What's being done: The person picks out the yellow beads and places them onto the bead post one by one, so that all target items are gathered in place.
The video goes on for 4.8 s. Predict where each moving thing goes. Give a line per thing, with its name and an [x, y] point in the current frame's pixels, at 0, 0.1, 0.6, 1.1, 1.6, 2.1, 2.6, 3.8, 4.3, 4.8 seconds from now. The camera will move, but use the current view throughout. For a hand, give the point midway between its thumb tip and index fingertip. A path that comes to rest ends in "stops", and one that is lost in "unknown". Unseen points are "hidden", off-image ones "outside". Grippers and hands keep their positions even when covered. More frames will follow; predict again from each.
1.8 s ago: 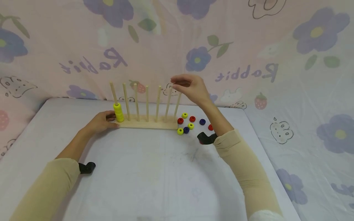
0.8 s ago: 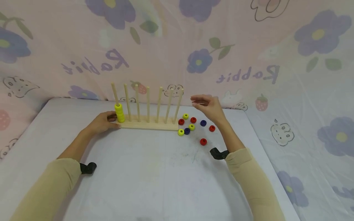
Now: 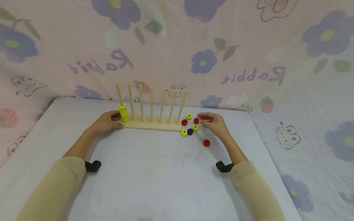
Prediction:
yellow bead: [195, 128] [195, 128] [195, 128] [194, 128] [194, 127] [196, 126] [198, 121] [197, 99] [194, 88] [189, 84]
right hand: [200, 118] [200, 120] [199, 125] [196, 128] [195, 128] [196, 127] [198, 120] [198, 98] [194, 88] [190, 83]

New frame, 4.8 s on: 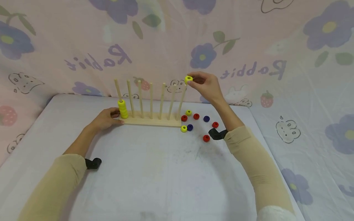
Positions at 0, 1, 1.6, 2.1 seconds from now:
yellow bead: [189, 79] [164, 75] [149, 74] [135, 73]
right hand: [189, 79] [164, 75] [148, 73] [135, 73]

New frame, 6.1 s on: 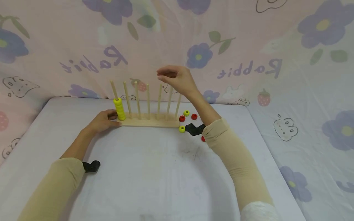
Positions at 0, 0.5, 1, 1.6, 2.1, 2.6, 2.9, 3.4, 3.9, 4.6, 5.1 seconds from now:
yellow bead: [186, 113] [186, 113] [186, 113] [186, 113] [186, 113] [186, 113] [186, 113] [186, 112] [187, 108] [188, 98] [190, 91]

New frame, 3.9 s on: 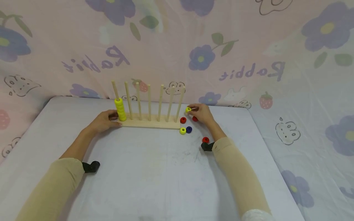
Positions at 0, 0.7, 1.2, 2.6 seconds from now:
yellow bead: [188, 110] [189, 100] [192, 92] [172, 76]
right hand: [189, 110] [191, 100] [193, 92] [175, 75]

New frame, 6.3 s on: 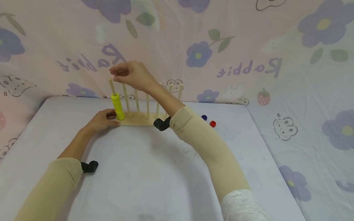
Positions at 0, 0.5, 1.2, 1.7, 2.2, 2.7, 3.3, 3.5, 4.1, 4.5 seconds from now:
right hand: [112, 74] [130, 73] [152, 82] [165, 92] [177, 104] [182, 113] [185, 121] [185, 123] [182, 129] [181, 129]

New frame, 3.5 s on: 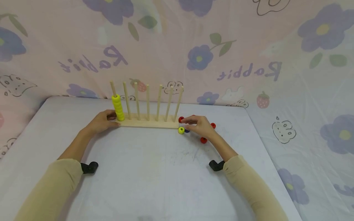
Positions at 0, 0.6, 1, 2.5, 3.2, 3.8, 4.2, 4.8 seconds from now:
yellow bead: [181, 130] [181, 130] [181, 130] [186, 117] [189, 105] [191, 90] [189, 84] [176, 79]
right hand: [185, 125] [182, 130] [181, 131] [187, 118] [189, 106] [192, 90] [190, 83] [176, 78]

